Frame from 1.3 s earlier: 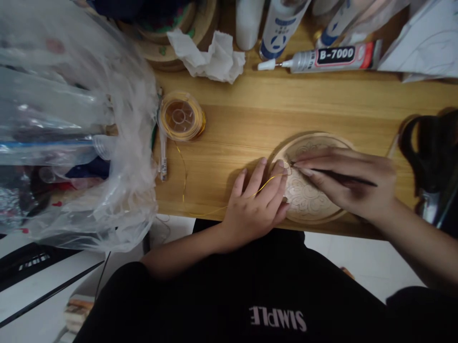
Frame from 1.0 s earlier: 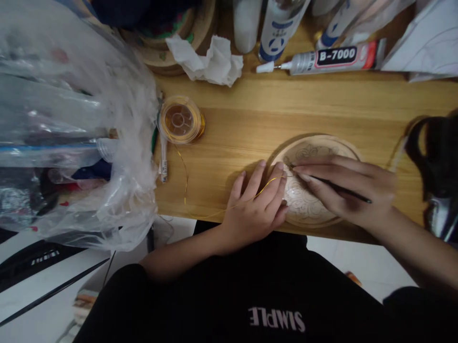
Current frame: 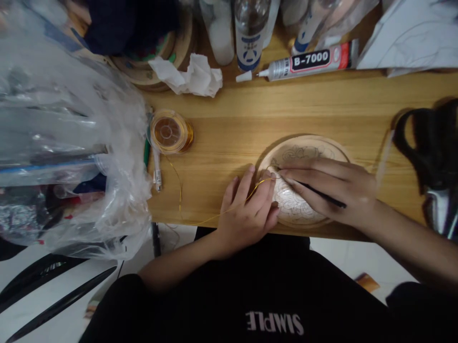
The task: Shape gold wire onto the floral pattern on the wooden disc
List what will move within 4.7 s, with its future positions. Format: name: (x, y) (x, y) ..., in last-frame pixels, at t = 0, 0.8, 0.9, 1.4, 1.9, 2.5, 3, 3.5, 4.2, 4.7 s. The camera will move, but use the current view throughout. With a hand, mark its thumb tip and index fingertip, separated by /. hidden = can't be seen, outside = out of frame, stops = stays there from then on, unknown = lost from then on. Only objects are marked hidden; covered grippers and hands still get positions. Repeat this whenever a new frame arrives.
black tweezers: (313, 190) (320, 179) (323, 177) (310, 179) (302, 190) (306, 189) (317, 184) (455, 207) (394, 220) (315, 189)
left hand: (278, 206)/(275, 178) (278, 206)/(274, 177) (278, 206)/(274, 176) (278, 206)/(275, 177) (278, 207)/(274, 177) (278, 207)/(275, 178) (276, 206)/(274, 176) (277, 206)/(276, 178) (296, 231)/(273, 177) (296, 231)/(274, 178)
right hand: (294, 183)/(280, 179) (293, 176)/(281, 172) (293, 175)/(283, 171) (287, 178)/(273, 176) (283, 184)/(271, 181) (283, 181)/(276, 173) (286, 179)/(282, 173) (420, 190)/(429, 177) (405, 189)/(327, 173) (285, 181)/(287, 171)

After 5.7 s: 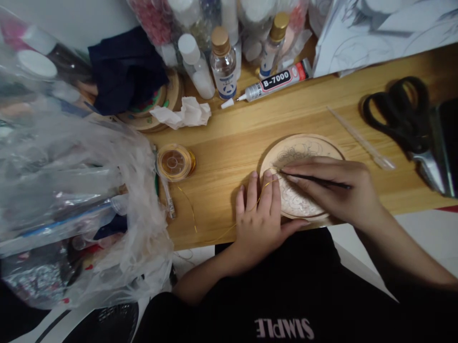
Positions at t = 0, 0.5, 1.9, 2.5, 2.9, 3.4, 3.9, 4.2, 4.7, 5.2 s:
black tweezers: (315, 179) (315, 177) (314, 183) (316, 181) (316, 182) (315, 184) (318, 180) (319, 179) (318, 184) (309, 193)

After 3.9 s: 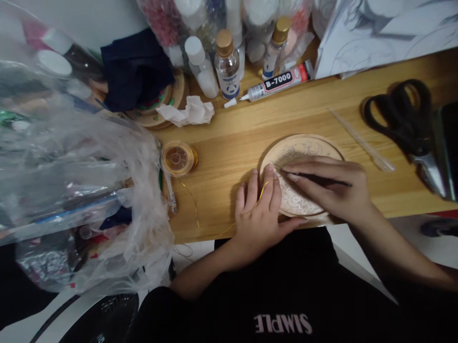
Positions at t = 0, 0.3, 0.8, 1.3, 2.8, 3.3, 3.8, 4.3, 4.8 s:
black tweezers: (316, 178) (316, 178) (315, 182) (307, 190) (293, 186) (310, 185) stops
thin gold wire: (265, 187) (265, 187) (265, 187) (266, 188) (247, 210) (256, 202) (262, 185) stops
left hand: (315, 221)/(276, 176) (314, 220)/(276, 176) (314, 221)/(277, 176) (313, 218)/(277, 178) (282, 204)/(279, 173) (308, 219)/(275, 174) (311, 220)/(277, 174) stops
right hand: (293, 178)/(285, 171) (294, 178)/(285, 171) (294, 180)/(284, 174) (289, 187)/(280, 177) (277, 179)/(274, 178) (288, 181)/(284, 173) stops

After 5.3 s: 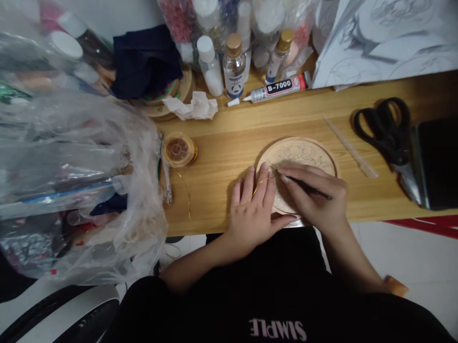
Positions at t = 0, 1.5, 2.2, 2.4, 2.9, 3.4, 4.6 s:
thin gold wire: (258, 184) (255, 182) (268, 177) (272, 175) (270, 176) stops
left hand: (301, 219)/(272, 174) (287, 216)/(270, 178) (273, 199)/(267, 172) (274, 212)/(271, 177) (272, 211)/(269, 175) (271, 209)/(269, 175) (269, 207)/(268, 176)

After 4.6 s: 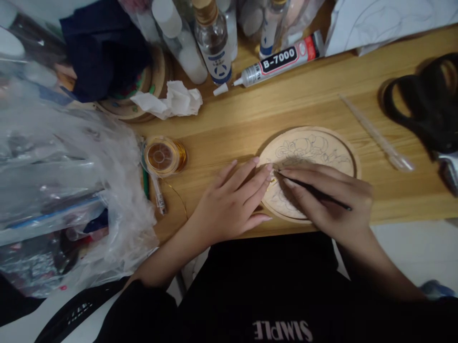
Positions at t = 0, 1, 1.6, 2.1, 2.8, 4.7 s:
black tweezers: (313, 191) (312, 191) (317, 183) (345, 171) (381, 142) (359, 140)
left hand: (271, 215)/(269, 179) (268, 210)/(268, 179) (266, 213)/(269, 178) (269, 216)/(269, 180) (272, 225)/(270, 180) (266, 212)/(269, 178)
right hand: (291, 187)/(282, 173) (291, 186)/(280, 174) (292, 181)/(280, 170) (303, 171)/(303, 157) (411, 126)/(390, 113) unknown

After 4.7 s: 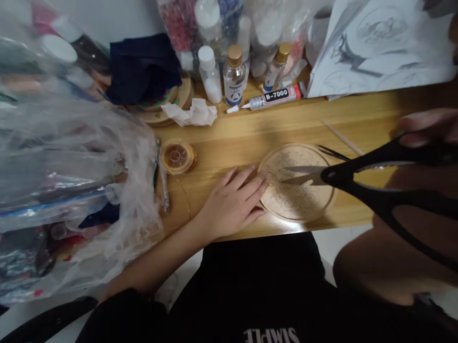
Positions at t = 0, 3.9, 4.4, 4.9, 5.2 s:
left hand: (265, 211)/(268, 181) (259, 204)/(268, 183) (259, 204)/(268, 183) (261, 207)/(267, 184) (261, 207)/(267, 183)

